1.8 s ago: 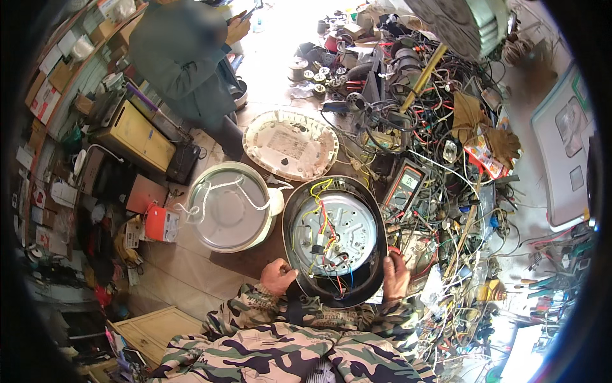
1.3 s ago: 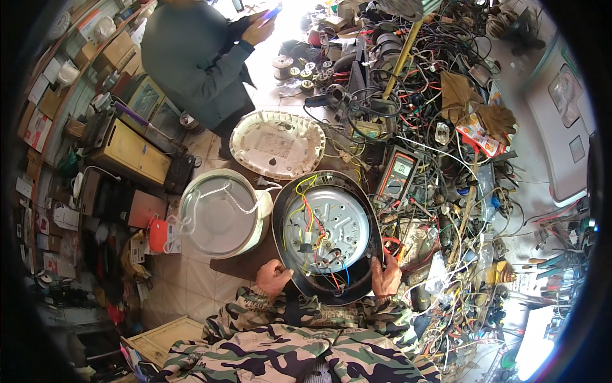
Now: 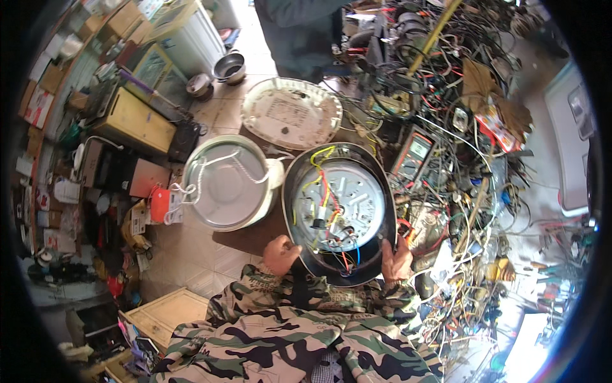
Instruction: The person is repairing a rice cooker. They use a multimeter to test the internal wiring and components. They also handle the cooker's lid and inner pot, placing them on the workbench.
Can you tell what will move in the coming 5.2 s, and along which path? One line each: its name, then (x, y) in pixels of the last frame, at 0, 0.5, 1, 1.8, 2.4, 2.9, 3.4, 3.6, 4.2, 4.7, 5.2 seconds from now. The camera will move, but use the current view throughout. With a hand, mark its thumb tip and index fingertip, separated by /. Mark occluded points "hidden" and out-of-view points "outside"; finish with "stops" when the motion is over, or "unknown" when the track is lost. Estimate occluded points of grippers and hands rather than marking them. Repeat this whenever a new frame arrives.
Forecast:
left hand: (300, 248)/(290, 250) (300, 248)/(293, 249) (301, 247)/(291, 250) (308, 246)/(300, 248) (310, 245)/(301, 248) (304, 245)/(294, 246) (296, 254)/(288, 255) (267, 245)/(260, 243) (264, 228)/(256, 219) (267, 224)/(259, 215) (228, 217)/(222, 207)
right hand: (386, 242)/(392, 232) (387, 244)/(394, 235) (387, 242)/(394, 234) (392, 240)/(394, 234) (392, 240)/(396, 234) (468, 188)/(482, 177) (484, 210)/(491, 199) (416, 244)/(420, 235) (394, 253)/(408, 255) (390, 274)/(396, 274) (405, 285)/(414, 281)

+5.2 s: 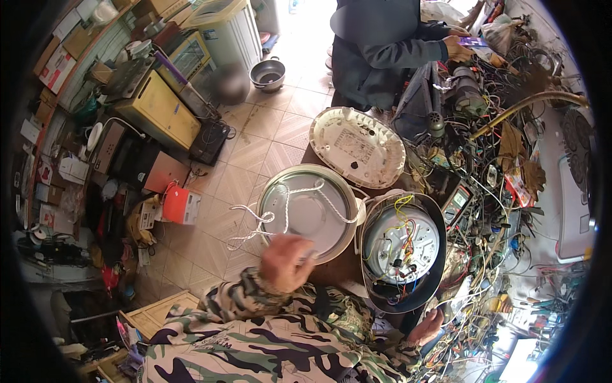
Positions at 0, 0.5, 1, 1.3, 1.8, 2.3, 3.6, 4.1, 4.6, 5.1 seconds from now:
left hand: (313, 254)/(309, 243) (267, 206)/(257, 197) (267, 193)/(257, 193) (263, 191)/(256, 193) (266, 192)/(258, 193) (267, 193)/(259, 194) (259, 191)/(249, 193) (254, 185)/(249, 183) (353, 254)/(345, 244) (361, 266)/(344, 256)
right hand: (434, 312)/(439, 309) (371, 283)/(379, 275) (369, 285)/(378, 276) (363, 285)/(373, 277) (361, 289)/(370, 281) (358, 290)/(365, 282) (352, 300)/(361, 288) (370, 306)/(378, 296) (426, 300)/(431, 296) (427, 273)/(441, 255)

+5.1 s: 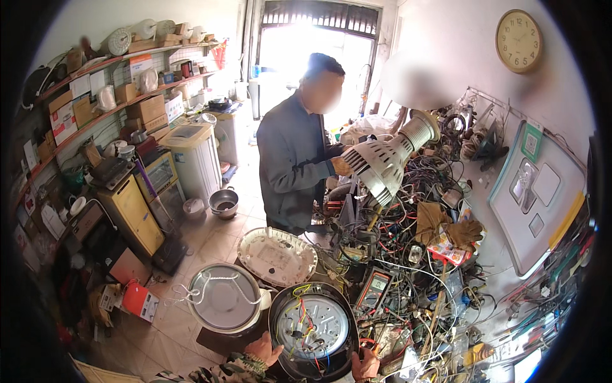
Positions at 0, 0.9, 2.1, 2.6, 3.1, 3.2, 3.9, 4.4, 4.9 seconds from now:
left hand: (282, 348)/(266, 340) (288, 351)/(286, 341) (321, 316)/(324, 306) (338, 310)/(347, 287) (281, 328)/(275, 327) (279, 342)/(266, 345) (277, 343)/(269, 348) stops
right hand: (357, 351)/(367, 333) (371, 352)/(376, 349) (385, 320)/(387, 315) (350, 319)/(356, 300) (369, 328)/(381, 319) (366, 330)/(377, 322) (358, 333)/(361, 339) stops

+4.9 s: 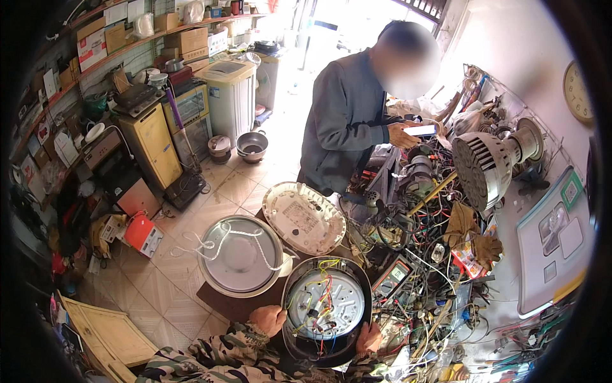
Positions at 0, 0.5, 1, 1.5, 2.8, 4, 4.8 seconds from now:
left hand: (285, 314)/(276, 317) (287, 311)/(277, 315) (286, 309)/(276, 312) (285, 308)/(275, 312) (272, 303)/(261, 306) (275, 306)/(264, 307) (283, 321)/(269, 317)
right hand: (365, 324)/(367, 325) (364, 329)/(366, 330) (363, 330)/(367, 327) (365, 329)/(369, 324) (351, 328)/(358, 325) (355, 328)/(360, 327) (259, 371)/(275, 352)

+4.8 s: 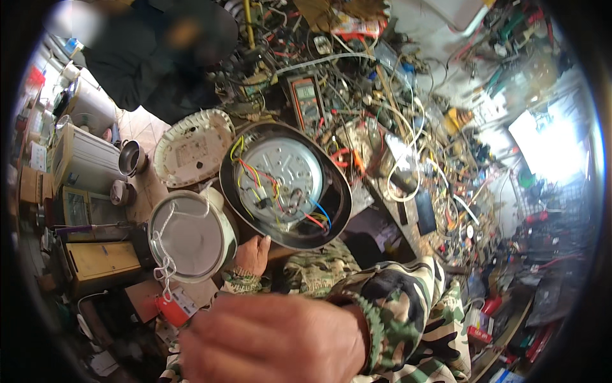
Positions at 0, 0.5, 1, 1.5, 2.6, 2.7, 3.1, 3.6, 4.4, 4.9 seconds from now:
left hand: (269, 238)/(261, 248) (252, 255)/(246, 266) (260, 247)/(257, 254) (268, 243)/(268, 251) (270, 236)/(269, 244) (273, 240)/(271, 250) (284, 249)/(280, 262) (212, 246)/(208, 237) (200, 261)/(186, 247) (266, 270)/(260, 253)
right hand: (227, 382)/(201, 361) (334, 239)/(337, 235) (387, 224)/(392, 224) (392, 214)/(395, 216) (393, 208)/(396, 211) (392, 209)/(395, 210) (394, 210)/(397, 210) (412, 202)/(414, 204) (396, 206)/(399, 210) (395, 205)/(399, 207)

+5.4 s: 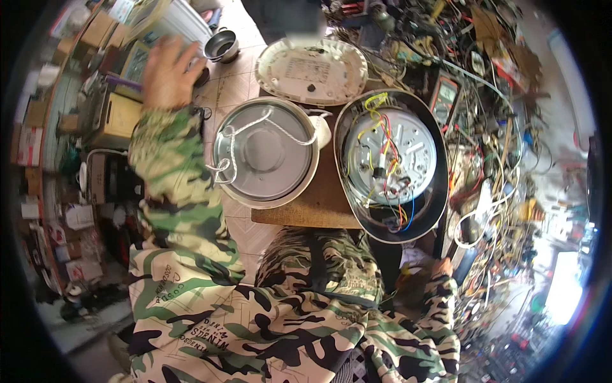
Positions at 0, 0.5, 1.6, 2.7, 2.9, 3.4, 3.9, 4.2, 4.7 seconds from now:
left hand: (198, 45)/(192, 39) (295, 168)/(309, 139) (260, 96)/(256, 70) (357, 252)/(362, 237) (366, 240)/(366, 226) (363, 235)/(362, 222) (342, 234)/(342, 218) (337, 236)/(340, 220) (314, 234)/(314, 218)
right hand: (436, 262)/(439, 265) (433, 265)/(434, 270) (433, 264)/(435, 265) (434, 249)/(435, 255) (433, 241)/(434, 247) (433, 240)/(434, 248) (422, 244)/(423, 253) (433, 230)/(427, 236) (454, 219)/(451, 217)

